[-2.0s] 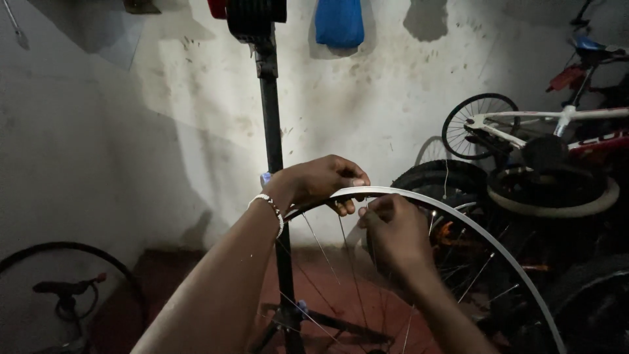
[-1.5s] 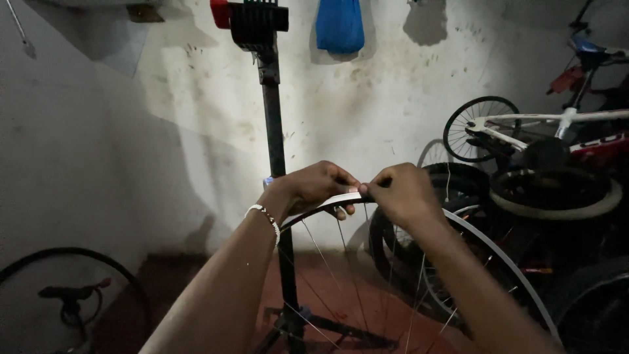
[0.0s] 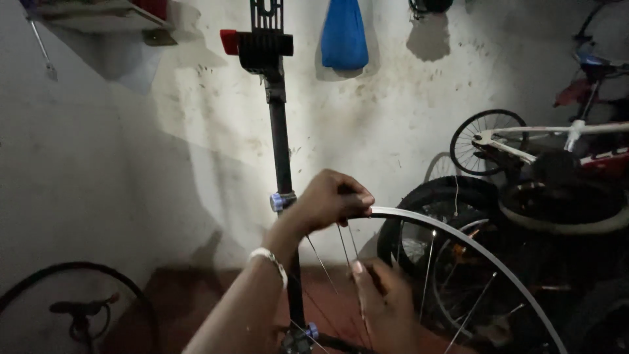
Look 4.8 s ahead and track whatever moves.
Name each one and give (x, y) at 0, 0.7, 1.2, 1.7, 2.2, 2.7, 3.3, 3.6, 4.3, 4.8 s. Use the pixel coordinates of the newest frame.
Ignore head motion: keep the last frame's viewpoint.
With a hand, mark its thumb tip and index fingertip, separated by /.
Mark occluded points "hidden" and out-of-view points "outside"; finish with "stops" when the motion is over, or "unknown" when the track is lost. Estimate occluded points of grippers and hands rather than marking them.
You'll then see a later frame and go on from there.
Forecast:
silver-rimmed spoked bicycle wheel: (388, 300) (392, 299) (394, 308) (402, 316) outside outside outside outside outside outside
left hand: (373, 201)/(370, 206) (373, 202)/(377, 206) (377, 204)/(377, 215) (408, 212)/(407, 217) (408, 217)/(412, 210) (412, 214)/(413, 206) (406, 213)/(404, 205) (414, 212)/(401, 212) (401, 217)/(398, 211) (404, 216)/(396, 204)
right hand: (357, 264)/(350, 280) (384, 257)/(380, 290) (381, 260)/(380, 292) (398, 265)/(392, 298) (403, 273)/(405, 307) (397, 266)/(392, 303) (394, 267)/(387, 298) (397, 271)/(398, 307) (396, 272)/(397, 310) (396, 271)/(387, 308)

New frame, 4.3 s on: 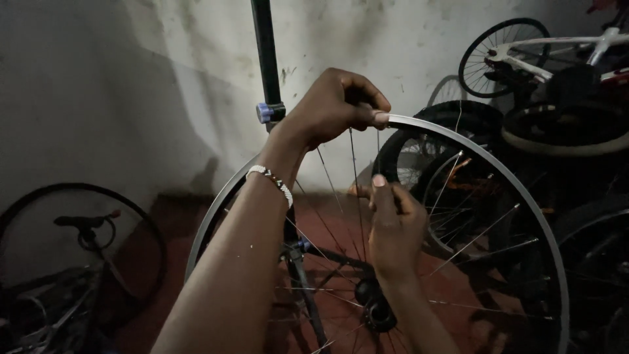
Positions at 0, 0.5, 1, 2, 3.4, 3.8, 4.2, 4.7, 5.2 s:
silver-rimmed spoked bicycle wheel: (376, 267) (378, 258) (382, 231) (385, 221) (389, 229) (390, 234) (391, 232) (384, 232) (376, 229)
left hand: (390, 121)/(387, 114) (393, 118)/(385, 107) (400, 113)/(383, 119) (391, 96)/(391, 115) (382, 123)/(387, 126) (389, 128)/(389, 125) (383, 121)/(390, 123) (389, 116)/(382, 112) (358, 112)/(355, 106)
right hand: (379, 178)/(377, 215) (380, 179)/(368, 215) (385, 178)/(381, 215) (386, 178)/(385, 218) (387, 213)/(400, 170) (396, 228)/(380, 182) (396, 228)/(393, 178) (376, 195)/(383, 197) (420, 123)/(424, 113)

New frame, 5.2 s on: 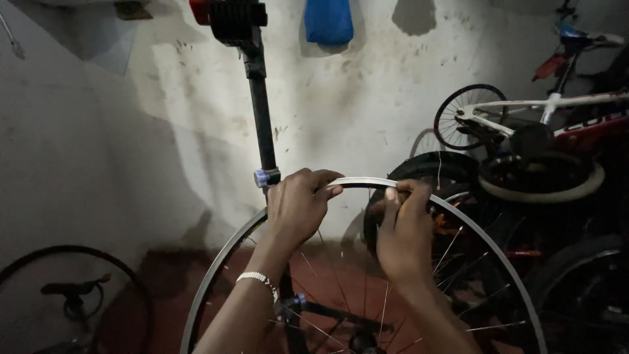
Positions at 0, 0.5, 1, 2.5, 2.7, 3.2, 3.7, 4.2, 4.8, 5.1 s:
silver-rimmed spoked bicycle wheel: (364, 287) (366, 285) (370, 279) (369, 275) stops
left hand: (341, 184)/(338, 177) (340, 189)/(337, 182) (322, 196)/(322, 184) (361, 206)/(345, 209) (357, 205)/(349, 206) (365, 200)/(350, 203) (361, 177)/(347, 201) stops
right hand: (393, 193)/(396, 183) (378, 215)/(383, 203) (353, 204)/(346, 201) (348, 205)/(365, 183) (354, 210)/(355, 200) (366, 211)/(341, 206) (364, 208)/(355, 204) (361, 208)/(360, 194) (358, 210)/(354, 201) (356, 210)/(351, 197)

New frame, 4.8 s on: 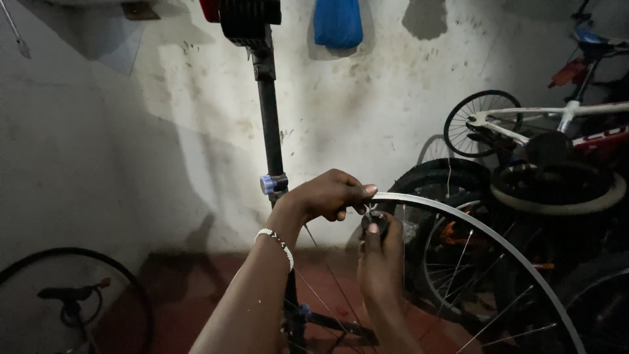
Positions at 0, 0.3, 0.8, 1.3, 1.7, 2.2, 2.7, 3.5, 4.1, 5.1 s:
left hand: (377, 190)/(367, 209) (376, 189)/(363, 211) (376, 191)/(349, 205) (385, 204)/(372, 216) (371, 218)/(362, 213) (375, 221)/(364, 216) (380, 213)/(368, 212) (377, 189)/(367, 206) (378, 190)/(368, 209) (380, 193)/(366, 213)
right hand: (376, 224)/(371, 213) (375, 225)/(369, 209) (358, 229)/(375, 206) (383, 224)/(378, 205) (382, 225)/(374, 217) (382, 223)/(377, 211) (381, 230)/(384, 228) (375, 225)/(377, 207) (373, 231)/(381, 207) (373, 226)/(378, 214)

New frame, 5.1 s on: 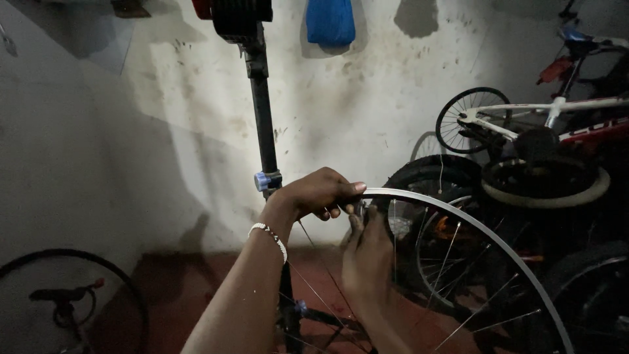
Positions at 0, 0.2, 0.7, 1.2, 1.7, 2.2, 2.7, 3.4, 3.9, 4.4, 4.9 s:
small round metal spoke wrench: (358, 212) (361, 211) (361, 216) (358, 213) (363, 212) (363, 216) (365, 208) (364, 213) (361, 213) (365, 209) (383, 212)
left hand: (367, 187)/(353, 207) (368, 187)/(351, 201) (372, 206)/(350, 206) (366, 189)/(355, 209) (361, 189)/(363, 202) (361, 190)/(351, 204) (361, 189)/(371, 190) (358, 190)/(363, 194) (356, 193)/(359, 196) (358, 188)/(359, 192) (360, 187)/(364, 191)
right hand: (360, 220)/(365, 208) (369, 214)/(357, 225) (355, 219)/(372, 209) (352, 217)/(368, 215) (373, 217)/(355, 226) (372, 219)/(374, 211) (378, 214)/(355, 226) (374, 218)/(380, 212) (347, 219)/(367, 208) (372, 213)/(373, 205) (381, 215)/(380, 200)

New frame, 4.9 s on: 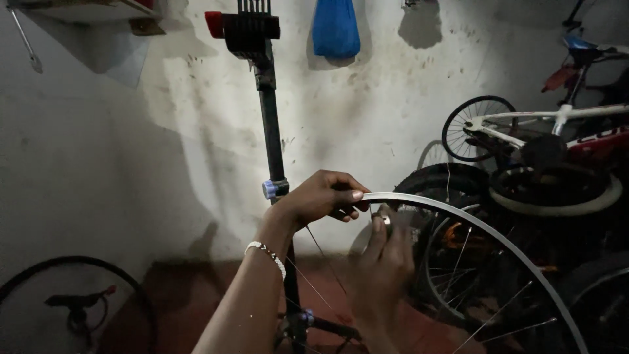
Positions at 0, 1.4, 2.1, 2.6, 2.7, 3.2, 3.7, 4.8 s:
silver-rimmed spoked bicycle wheel: (389, 293) (388, 308) (390, 290) (388, 292) (387, 294) (386, 293) (388, 296) (388, 288)
left hand: (363, 195)/(368, 199) (380, 211)/(370, 216) (383, 208)/(377, 211) (384, 211)/(386, 214) (379, 212)/(379, 217) (375, 213)/(379, 216) (374, 212)/(376, 217) (377, 212)/(370, 213)
right hand: (383, 222)/(383, 207) (370, 178)/(382, 190) (375, 184)/(377, 188) (378, 184)/(383, 190) (380, 185)/(382, 190) (378, 183)/(381, 189) (376, 187)/(383, 188) (385, 184)/(386, 195)

